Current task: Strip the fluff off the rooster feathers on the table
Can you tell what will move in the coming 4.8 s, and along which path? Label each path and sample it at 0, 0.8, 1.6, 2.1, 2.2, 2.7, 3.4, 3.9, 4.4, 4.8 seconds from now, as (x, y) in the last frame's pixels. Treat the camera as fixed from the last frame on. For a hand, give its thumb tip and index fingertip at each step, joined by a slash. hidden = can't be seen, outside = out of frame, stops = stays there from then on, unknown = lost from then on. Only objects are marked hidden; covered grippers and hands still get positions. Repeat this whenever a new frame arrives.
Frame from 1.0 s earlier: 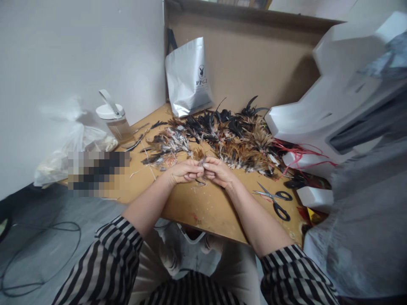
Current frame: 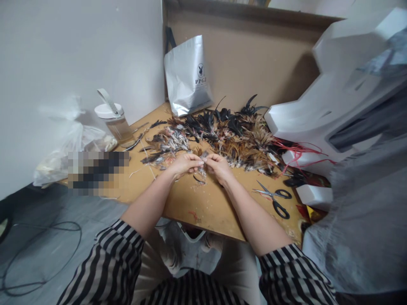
small bunch of brown-grey feathers: (200, 158) (195, 149) (200, 155) (198, 151) (198, 151) (199, 153) stops
slender brown feather: hidden hidden hidden (204, 165) (204, 166) (210, 161) (204, 155) hidden hidden hidden
left hand: (204, 163)/(202, 165) (198, 156)/(197, 156) (204, 164)/(203, 165) (200, 158)/(199, 160) (200, 159)/(199, 160) (201, 160)/(200, 161) (201, 162)/(202, 162) stops
right hand: (204, 158)/(206, 161) (208, 160)/(209, 163) (204, 159)/(205, 162) (205, 170)/(210, 173) (204, 171)/(210, 174) (211, 164)/(211, 167) (207, 155)/(208, 158) (206, 156)/(206, 160) (204, 158)/(206, 163) (203, 158)/(205, 163)

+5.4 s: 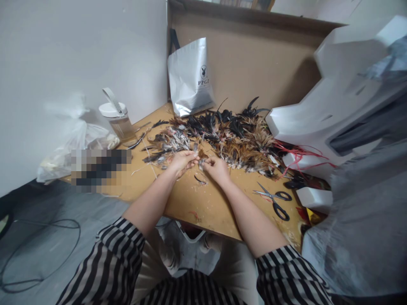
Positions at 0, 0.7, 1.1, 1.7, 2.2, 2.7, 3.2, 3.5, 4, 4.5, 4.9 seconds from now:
small bunch of brown-grey feathers: (195, 148) (198, 152) (199, 153) (199, 151) (201, 154) (201, 154) (202, 154) (203, 155) (203, 155) (197, 148) (197, 150)
brown feather with grey fluff: (202, 164) (204, 164) (210, 161) (209, 160) (207, 157) hidden hidden hidden hidden hidden hidden
left hand: (199, 155)/(197, 156) (201, 159)/(200, 160) (202, 160)/(200, 160) (202, 159)/(203, 159) (204, 161)/(203, 161) (204, 161)/(203, 161) (205, 163)/(205, 162) (205, 162)/(205, 163) (206, 164)/(206, 164) (200, 154)/(200, 155) (201, 156)/(199, 158)
right hand: (204, 164)/(206, 165) (206, 166)/(207, 169) (213, 163)/(214, 163) (211, 164)/(211, 161) (207, 159)/(208, 158) (206, 158)/(207, 160) (207, 157)/(210, 163) (207, 156)/(209, 162) (205, 158)/(209, 163) (211, 160)/(211, 161) (212, 161)/(208, 160)

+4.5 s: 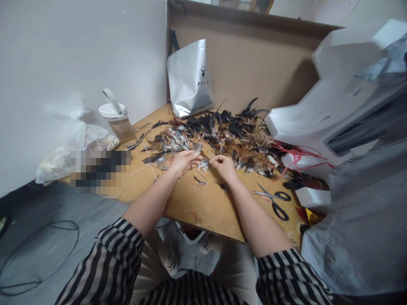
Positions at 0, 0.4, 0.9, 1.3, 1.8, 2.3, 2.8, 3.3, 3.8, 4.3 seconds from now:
small bunch of brown-grey feathers: (197, 148) (197, 150) (202, 156) (200, 151) (202, 154) (204, 155) (202, 152) (201, 152) (199, 150) (203, 156)
left hand: (200, 155)/(199, 155) (201, 156)/(199, 158) (203, 162)/(203, 162) (203, 157)/(203, 159) (204, 161)/(204, 161) (204, 161)/(204, 162) (203, 159)/(204, 159) (203, 159)/(203, 160) (203, 158)/(203, 160) (205, 164)/(206, 163)
right hand: (210, 161)/(210, 161) (211, 161)/(207, 161) (212, 158)/(208, 157) (212, 154)/(212, 161) (210, 156)/(213, 161) (208, 157)/(211, 161) (206, 159)/(206, 158) (204, 161)/(206, 162) (212, 169)/(213, 172) (210, 156)/(212, 160)

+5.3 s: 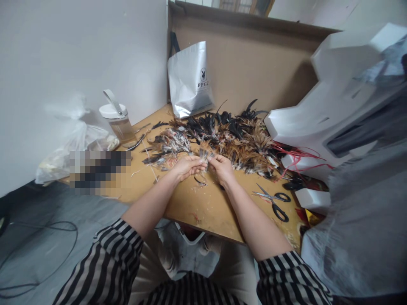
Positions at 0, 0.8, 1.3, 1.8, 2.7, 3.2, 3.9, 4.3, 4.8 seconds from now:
small bunch of brown-grey feathers: (203, 155) (204, 156) (198, 151) (195, 149) (194, 150) (201, 155) (202, 155) (200, 155) (195, 149)
left hand: (204, 161)/(205, 162) (207, 163)/(206, 164) (201, 158)/(201, 159) (197, 154)/(197, 156) (198, 155)/(197, 156) (204, 161)/(204, 163) (205, 162)/(203, 163) (203, 160)/(202, 162) (198, 155)/(198, 157)
right hand: (208, 157)/(213, 163) (206, 158)/(208, 163) (207, 158)/(207, 160) (200, 168)/(202, 171) (205, 162)/(206, 165) (207, 159)/(208, 162) (206, 160)/(208, 163) (206, 160)/(206, 161) (207, 168)/(206, 170)

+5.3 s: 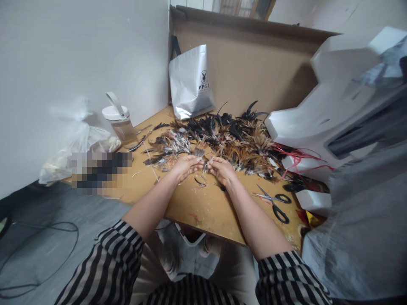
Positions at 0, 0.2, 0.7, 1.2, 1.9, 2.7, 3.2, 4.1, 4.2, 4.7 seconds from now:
right hand: (209, 163)/(211, 161) (208, 161)/(213, 163) (206, 162)/(208, 163) (207, 160)/(210, 164) (209, 163)/(209, 165) (210, 164)/(210, 165) (201, 168)/(203, 169) (208, 162)/(211, 164) (209, 159)/(212, 161) (207, 159)/(209, 161)

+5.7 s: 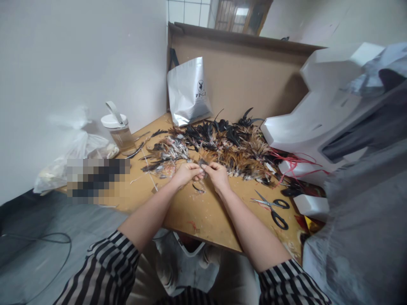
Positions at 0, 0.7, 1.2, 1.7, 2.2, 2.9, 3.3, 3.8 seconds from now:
small bunch of brown-grey feathers: (200, 163) (200, 163) (193, 158) (192, 158) (199, 162) (197, 161) (200, 162) (197, 159)
brown feather with pale fluff: hidden hidden (205, 170) (209, 165) (205, 162) (207, 164) (204, 163) hidden
left hand: (205, 171)/(204, 173) (205, 173)/(204, 174) (199, 164)/(198, 167) (197, 164)/(198, 165) (201, 170)/(202, 170) (201, 169)/(202, 169) (203, 170)/(202, 172) (200, 164)/(199, 169)
right hand: (203, 165)/(206, 171) (202, 166)/(206, 172) (209, 172)/(210, 176) (210, 169)/(212, 170) (205, 166)/(208, 167) stops

